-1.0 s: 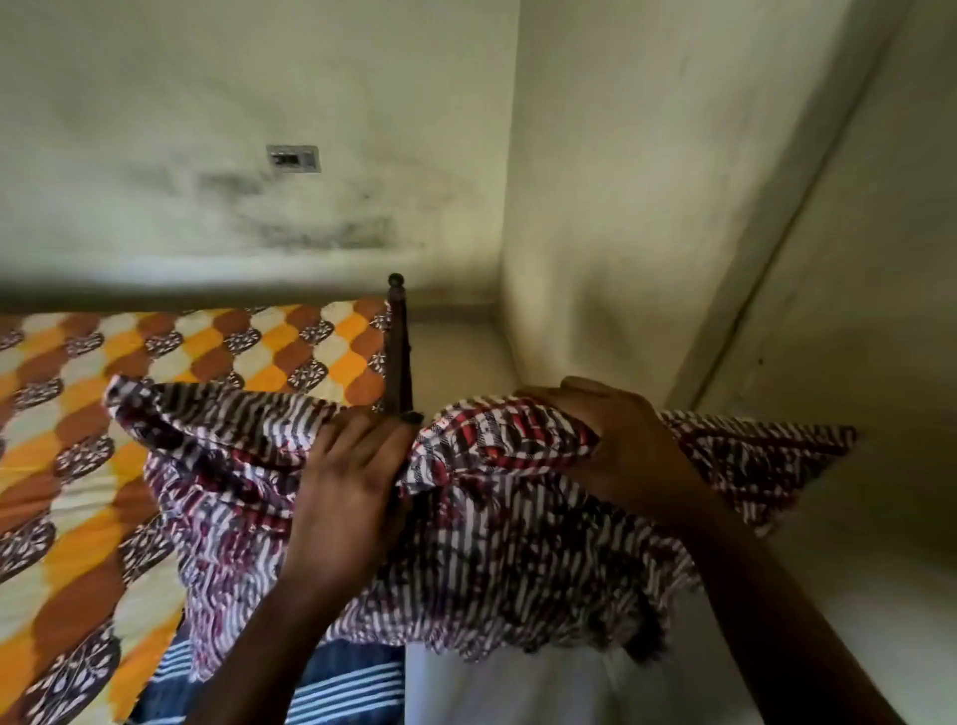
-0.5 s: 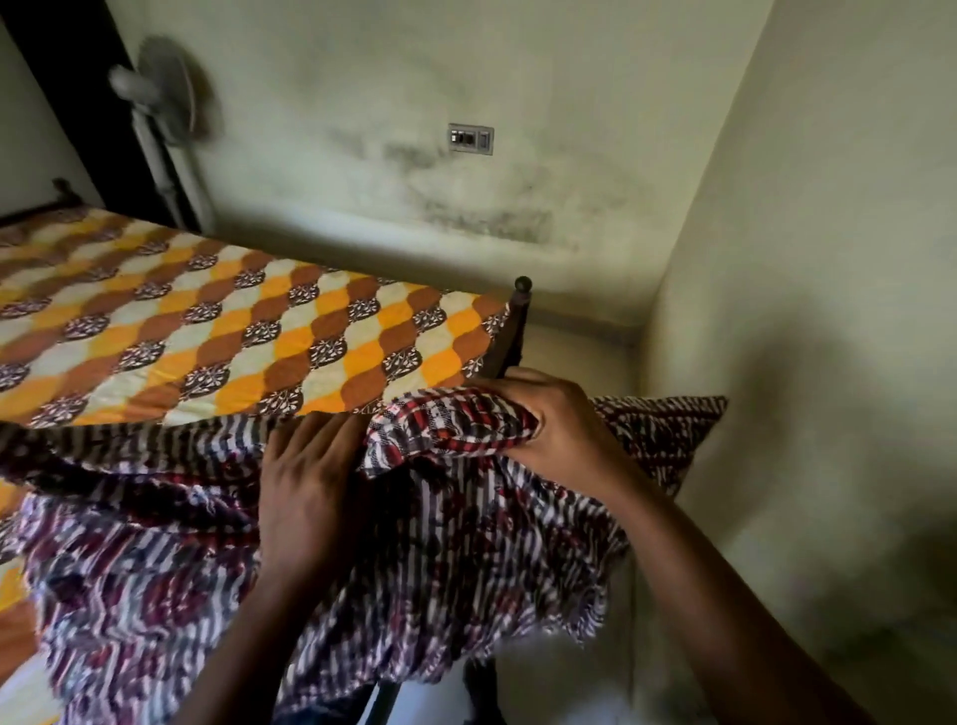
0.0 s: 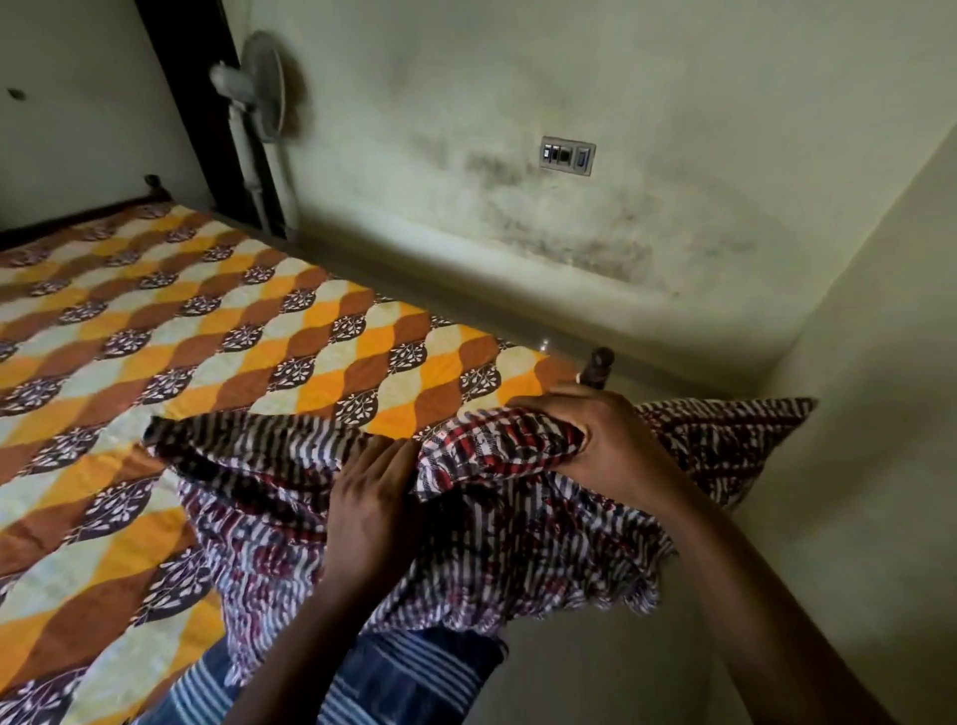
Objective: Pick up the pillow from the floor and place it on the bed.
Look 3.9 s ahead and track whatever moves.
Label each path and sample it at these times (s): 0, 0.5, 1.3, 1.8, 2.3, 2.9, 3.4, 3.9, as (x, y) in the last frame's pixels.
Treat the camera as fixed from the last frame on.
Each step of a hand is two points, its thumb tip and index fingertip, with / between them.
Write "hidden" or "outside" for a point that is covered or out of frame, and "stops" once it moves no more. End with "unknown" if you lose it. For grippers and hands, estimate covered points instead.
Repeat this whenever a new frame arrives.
maroon and white patterned pillow: (456, 516) (488, 388) (452, 422) (461, 403) (514, 430) (529, 405) (494, 431) (471, 453)
left hand: (438, 480)/(417, 454) (415, 338)/(402, 336) (422, 483)/(434, 503) (430, 465)/(424, 492) (536, 509)/(532, 512) (543, 440)/(529, 443) (437, 501)/(401, 525) (403, 612)/(413, 618)
right hand: (519, 457)/(505, 399) (465, 316)/(445, 293) (516, 409)/(517, 439) (529, 366)/(540, 387) (588, 406)/(592, 425) (558, 395)/(546, 403) (456, 463)/(436, 454) (357, 551)/(359, 561)

